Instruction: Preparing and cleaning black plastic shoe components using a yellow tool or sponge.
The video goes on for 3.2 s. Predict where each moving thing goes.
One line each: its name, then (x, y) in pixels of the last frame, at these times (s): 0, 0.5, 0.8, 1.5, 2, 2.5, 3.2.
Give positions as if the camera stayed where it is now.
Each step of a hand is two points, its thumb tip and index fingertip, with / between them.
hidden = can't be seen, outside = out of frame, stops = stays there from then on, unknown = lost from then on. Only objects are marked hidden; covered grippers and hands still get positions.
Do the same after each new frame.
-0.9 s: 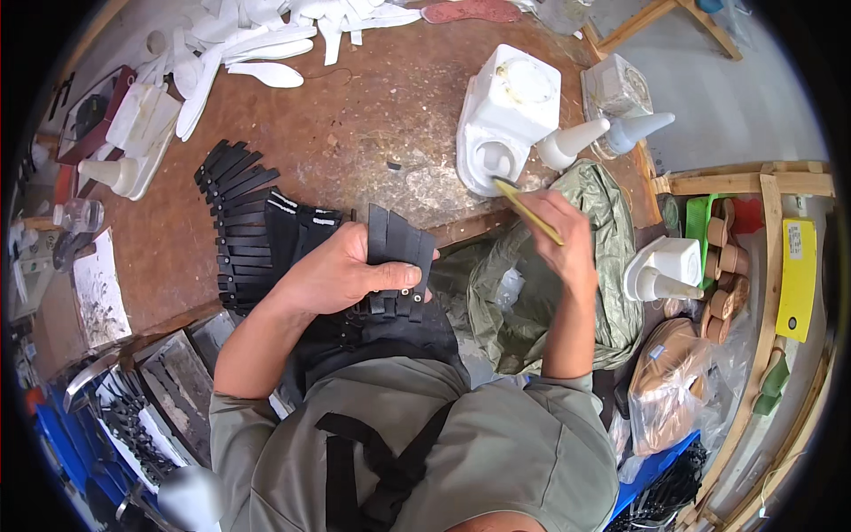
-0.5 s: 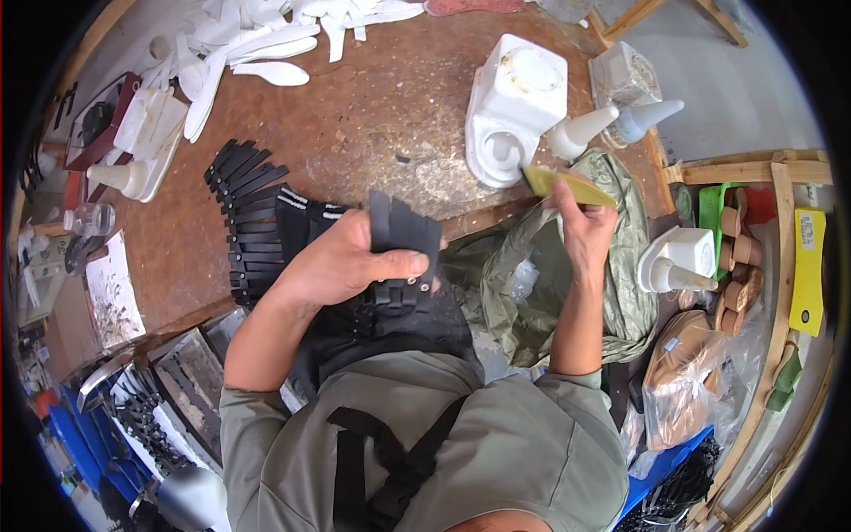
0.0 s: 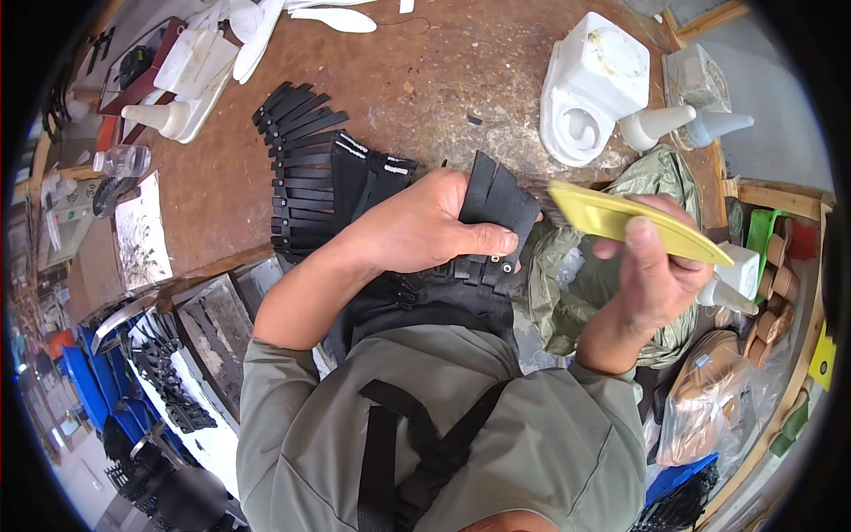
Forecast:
black strapped shoe upper: (495, 213) (493, 214) (490, 210) (485, 217) (485, 216) (470, 215) (348, 268)
yellow glue brush: (633, 222) (556, 162) (597, 169) (614, 164) (612, 219) (618, 127) (570, 157)
left hand: (513, 245)/(524, 224) (506, 247)/(519, 224) (507, 243)/(516, 228) (506, 253)/(518, 232) (507, 249)/(516, 231) (499, 242)/(500, 241) (285, 291)/(290, 277)
right hand: (634, 217)/(633, 194) (585, 182)/(589, 155) (599, 223)/(603, 200) (577, 183)/(585, 155) (595, 215)/(601, 193) (612, 135)/(645, 135) (350, 243)/(337, 215)

